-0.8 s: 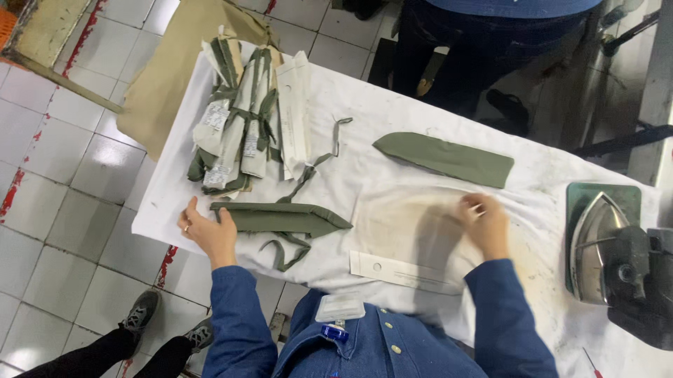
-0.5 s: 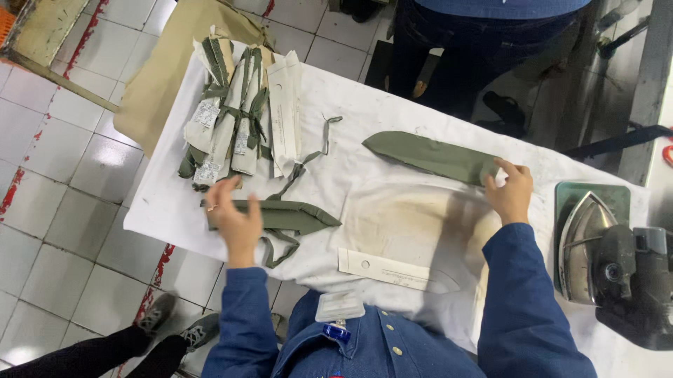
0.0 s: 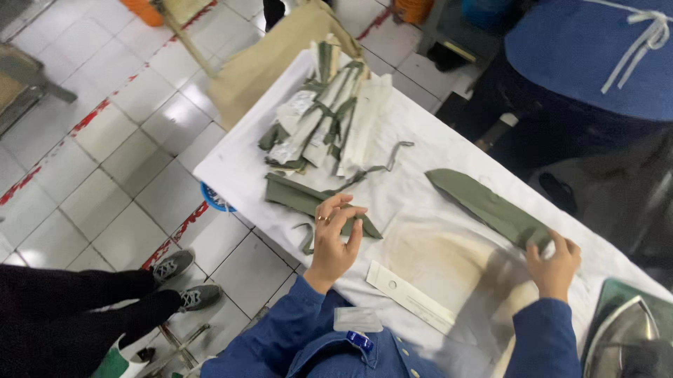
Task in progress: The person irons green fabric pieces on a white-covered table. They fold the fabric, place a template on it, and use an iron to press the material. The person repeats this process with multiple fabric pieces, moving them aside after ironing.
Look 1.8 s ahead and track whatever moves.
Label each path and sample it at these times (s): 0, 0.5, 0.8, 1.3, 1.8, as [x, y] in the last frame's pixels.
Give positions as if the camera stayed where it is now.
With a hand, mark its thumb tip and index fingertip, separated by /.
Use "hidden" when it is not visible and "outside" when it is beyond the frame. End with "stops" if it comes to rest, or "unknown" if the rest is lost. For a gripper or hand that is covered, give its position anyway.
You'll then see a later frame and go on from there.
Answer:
left hand: [358, 220]/[364, 212] [356, 276]/[360, 261] [374, 324]/[368, 302] [379, 301]/[382, 278] [375, 275]/[377, 269]
right hand: [533, 245]/[549, 230] [474, 251]/[475, 242] [405, 293]/[405, 276] [398, 306]/[406, 277] [398, 305]/[401, 279]

